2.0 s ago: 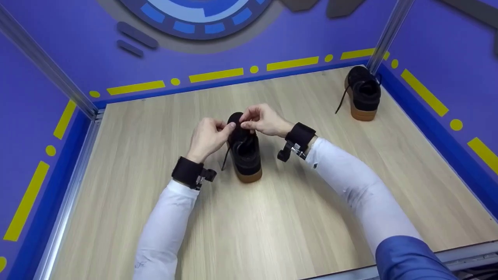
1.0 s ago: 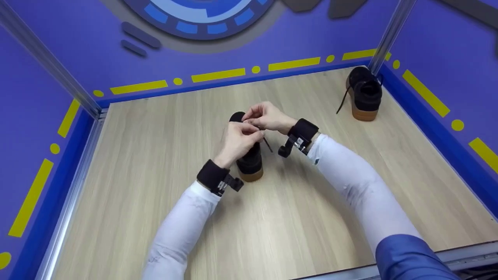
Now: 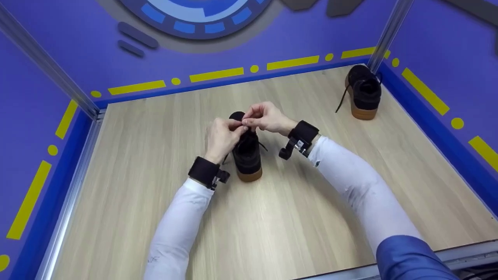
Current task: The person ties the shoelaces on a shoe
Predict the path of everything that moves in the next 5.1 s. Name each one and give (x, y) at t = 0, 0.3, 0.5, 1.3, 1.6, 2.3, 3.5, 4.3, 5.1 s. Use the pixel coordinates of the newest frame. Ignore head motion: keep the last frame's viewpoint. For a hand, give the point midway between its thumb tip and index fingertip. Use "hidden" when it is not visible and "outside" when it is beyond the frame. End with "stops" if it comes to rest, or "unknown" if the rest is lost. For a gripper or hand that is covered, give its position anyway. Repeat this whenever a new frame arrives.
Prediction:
left hand: (250, 128) (248, 127) (246, 127) (247, 125) (247, 126) (247, 128) (247, 129) (247, 127) (238, 138)
right hand: (246, 126) (248, 125) (249, 135) (253, 132) (248, 130) (251, 130) (252, 124) (249, 126) (257, 127)

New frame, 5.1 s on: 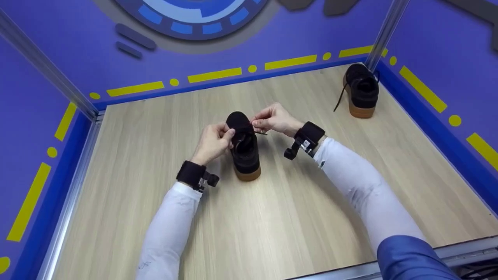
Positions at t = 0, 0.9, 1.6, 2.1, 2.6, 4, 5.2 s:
black shoe with tan sole: (244, 147) (243, 146) (242, 143) (240, 141) (235, 135) (218, 112) (215, 111)
left hand: (236, 138) (230, 145) (250, 145) (249, 148) (244, 141) (223, 119) (220, 116)
right hand: (254, 127) (260, 132) (248, 144) (248, 144) (242, 136) (223, 112) (230, 111)

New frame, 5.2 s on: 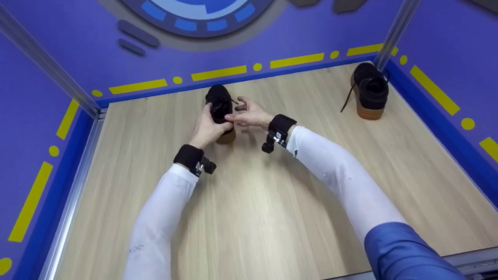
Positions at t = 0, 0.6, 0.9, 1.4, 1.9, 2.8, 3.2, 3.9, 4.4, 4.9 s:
black shoe with tan sole: (370, 90) (370, 90) (370, 90) (370, 90) (370, 90) (368, 84) (367, 83) (364, 84) (356, 85) (345, 86)
left hand: (224, 116) (230, 124) (235, 129) (250, 143) (252, 146) (253, 149) (254, 149) (257, 145) (260, 145) (261, 145)
right hand: (235, 111) (256, 119) (270, 110) (302, 98) (331, 89) (368, 87) (372, 88) (370, 85) (363, 87) (352, 93)

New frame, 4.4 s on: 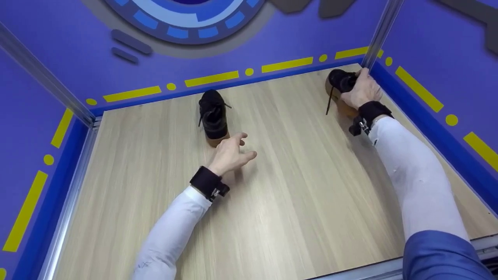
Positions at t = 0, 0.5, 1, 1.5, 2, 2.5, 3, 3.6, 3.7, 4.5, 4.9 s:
black shoe with tan sole: (343, 86) (333, 87) (318, 87) (290, 95) (265, 110) (260, 124) (260, 132) (262, 143) stops
left hand: (254, 147) (255, 147) (260, 146) (274, 137) (267, 119) (256, 130) (255, 140) (255, 147) (255, 148) (261, 130) (261, 120)
right hand: (351, 87) (341, 94) (326, 96) (302, 107) (280, 122) (266, 143) (265, 156) (273, 133) (272, 133) (272, 126) (271, 116)

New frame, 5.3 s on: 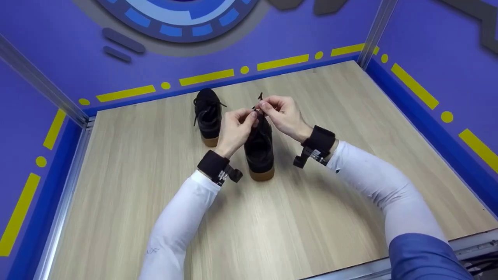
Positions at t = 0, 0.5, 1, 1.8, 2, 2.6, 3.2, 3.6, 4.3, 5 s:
left hand: (260, 118) (263, 121) (261, 123) (259, 120) (258, 120) (260, 122) (258, 122) (260, 123) (259, 129) (259, 119)
right hand: (261, 109) (255, 110) (255, 113) (264, 116) (267, 111) (267, 118) (268, 130) (262, 124) (261, 131) (264, 101)

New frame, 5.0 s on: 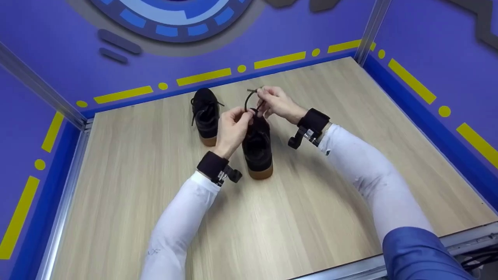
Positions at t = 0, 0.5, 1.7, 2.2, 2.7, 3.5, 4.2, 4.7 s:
left hand: (255, 117) (249, 105) (219, 103) (217, 108) (210, 113) (204, 117) (201, 124) (199, 126)
right hand: (261, 99) (267, 82) (278, 88) (287, 90) (296, 92) (304, 96) (310, 100) (311, 103)

